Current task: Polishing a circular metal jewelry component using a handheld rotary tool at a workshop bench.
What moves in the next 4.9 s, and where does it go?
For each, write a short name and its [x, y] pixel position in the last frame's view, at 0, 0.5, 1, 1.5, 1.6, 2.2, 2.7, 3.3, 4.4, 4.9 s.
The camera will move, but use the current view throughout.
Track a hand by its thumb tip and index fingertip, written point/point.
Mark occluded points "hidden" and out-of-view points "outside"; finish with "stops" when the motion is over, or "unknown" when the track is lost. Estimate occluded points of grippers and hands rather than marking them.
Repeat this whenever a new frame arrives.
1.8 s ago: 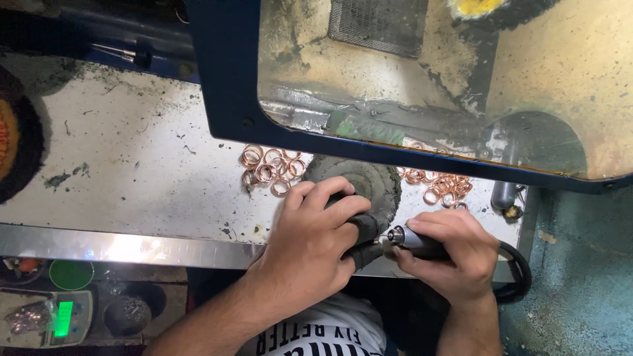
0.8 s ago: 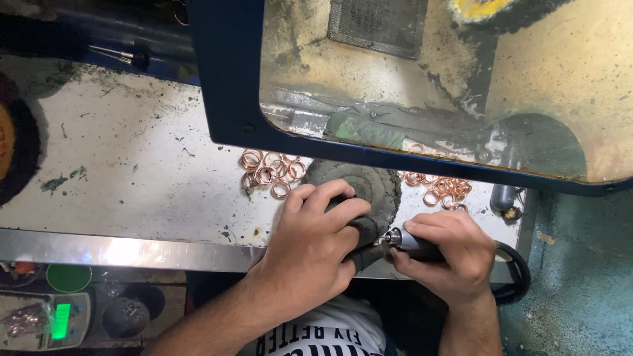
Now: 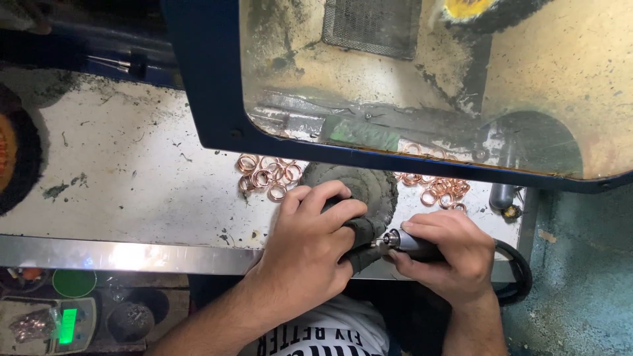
handheld rotary tool: [411, 243] [411, 241] [412, 241] [414, 243] [414, 242] [413, 240] [413, 243] [411, 241] [453, 231] [449, 227]
left hand: [340, 258]/[341, 248] [341, 257]/[342, 247] [340, 257]/[341, 248] [340, 257]/[338, 250] [341, 256]/[339, 250] [340, 256]/[340, 249] [339, 256]/[340, 249] [341, 257]/[340, 248] [387, 265]/[348, 242] [291, 209]/[254, 161]
right hand: [389, 250]/[407, 226] [389, 249]/[407, 224] [388, 249]/[408, 225] [391, 247]/[410, 226] [392, 247]/[410, 226] [392, 246]/[410, 224] [390, 250]/[408, 228] [390, 246]/[407, 225] [432, 232]/[460, 220] [431, 221]/[458, 215]

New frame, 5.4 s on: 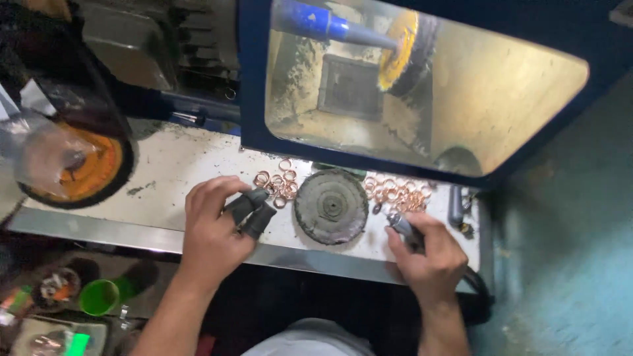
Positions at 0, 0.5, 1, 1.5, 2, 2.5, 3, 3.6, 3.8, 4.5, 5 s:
handheld rotary tool: [407, 230] [421, 231] [459, 237] [445, 231] [444, 229] [431, 234] [366, 223] [367, 219] [365, 218] [366, 218] [377, 218]
rose gold ring: hidden hidden [421, 228] [421, 232] [415, 231] [408, 232] [352, 231] [343, 234] stops
left hand: [264, 211]/[251, 196] [267, 215]/[263, 192] [270, 218]/[262, 201] [270, 217]/[262, 184] [269, 214]/[260, 185] [271, 211]/[264, 187] [270, 204]/[262, 187] [268, 199]/[255, 182] [269, 196]/[257, 180] [295, 247]/[279, 199] [345, 246]/[329, 227]
right hand: [392, 227]/[409, 218] [401, 228]/[426, 221] [433, 234]/[454, 225] [423, 233]/[445, 215] [416, 232]/[442, 214] [413, 233]/[424, 216] [354, 230]/[354, 204] [347, 232]/[358, 197] [346, 232]/[356, 196] [344, 232]/[356, 195] [349, 239]/[370, 195]

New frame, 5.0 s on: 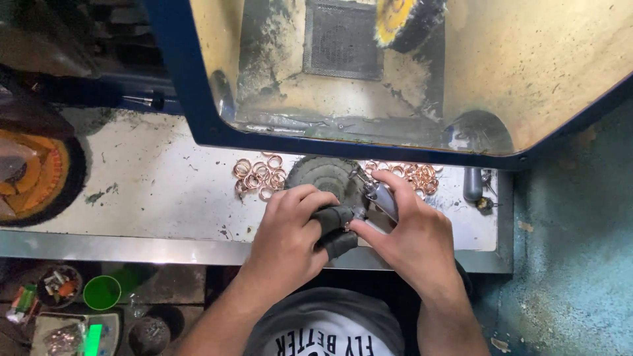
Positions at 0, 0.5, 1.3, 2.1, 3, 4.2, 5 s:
handheld rotary tool: [385, 201] [397, 205] [399, 211] [401, 210] [403, 203] [410, 186] [409, 234]
left hand: [348, 239]/[330, 218] [330, 243]/[325, 231] [328, 243]/[325, 233] [330, 242]/[325, 231] [346, 238]/[337, 223] [351, 243]/[337, 218] [323, 248]/[325, 230]
right hand: [354, 227]/[375, 174] [354, 234]/[390, 177] [357, 238]/[394, 180] [356, 238]/[399, 180] [389, 210]/[410, 190] [390, 195]/[414, 170] [380, 238]/[407, 216]

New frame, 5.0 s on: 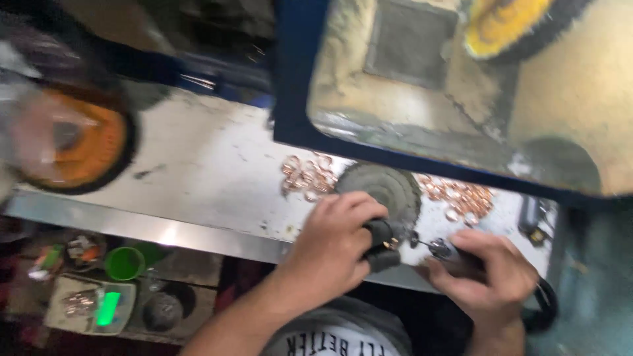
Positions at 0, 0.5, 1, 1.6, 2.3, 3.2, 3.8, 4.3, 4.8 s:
handheld rotary tool: [457, 257] [433, 251] stops
right hand: [423, 257]/[457, 239] [410, 256]/[432, 236] [406, 255]/[429, 236] [407, 254]/[430, 234] [409, 254]/[427, 233] [407, 252]/[429, 234] [408, 257]/[428, 238] [409, 255]/[430, 236] [408, 254]/[428, 233]

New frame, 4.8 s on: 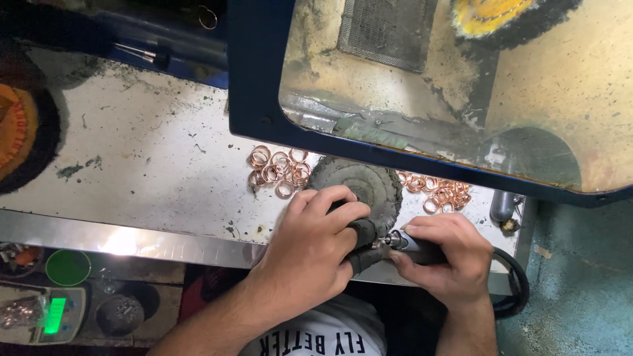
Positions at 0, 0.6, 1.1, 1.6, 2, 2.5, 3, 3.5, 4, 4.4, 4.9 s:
handheld rotary tool: [413, 244] [413, 245] [413, 245] [414, 246] [415, 247] [416, 246] [413, 244] [414, 247] [420, 250] [459, 233] [459, 235]
left hand: [339, 256]/[341, 251] [340, 255]/[342, 250] [339, 256]/[341, 251] [340, 255]/[342, 250] [339, 257]/[341, 251] [340, 257]/[340, 251] [339, 255]/[341, 251] [340, 256]/[341, 251] [343, 259]/[343, 250] [343, 255]/[339, 249] [391, 280]/[371, 225]
right hand: [389, 251]/[410, 230] [387, 253]/[408, 232] [386, 253]/[408, 231] [387, 254]/[409, 234] [388, 253]/[412, 232] [389, 252]/[412, 231] [387, 252]/[408, 230] [390, 254]/[409, 232] [392, 257]/[415, 235] [434, 228]/[464, 221] [435, 230]/[464, 222]

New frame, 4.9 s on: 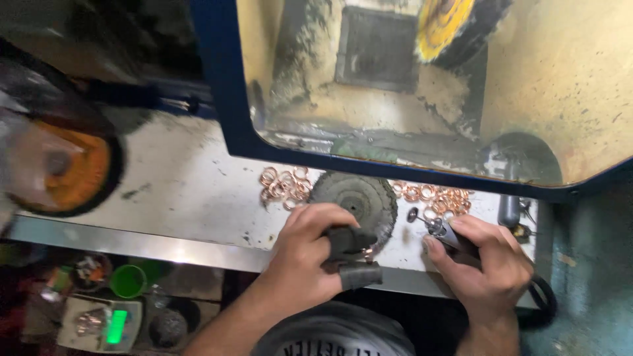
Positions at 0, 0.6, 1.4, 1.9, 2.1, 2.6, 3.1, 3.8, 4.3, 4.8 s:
handheld rotary tool: [453, 238] [452, 238] [497, 199] [505, 199] [450, 226] [405, 230] [428, 235] [420, 236] [431, 203] [416, 191]
left hand: [378, 278]/[358, 228] [285, 230]/[263, 193] [338, 266]/[341, 245] [323, 261]/[334, 250] [329, 263]/[335, 250] [346, 274]/[339, 236] [369, 256]/[349, 241] [342, 255]/[344, 245] [374, 258]/[358, 237] [375, 259]/[348, 246]
right hand: [429, 234]/[457, 225] [429, 235]/[455, 226] [479, 192]/[502, 201] [484, 194]/[504, 199] [435, 236]/[433, 218] [374, 239]/[398, 211] [385, 243]/[414, 216] [374, 250]/[408, 216] [409, 202]/[434, 187] [400, 194]/[425, 184]

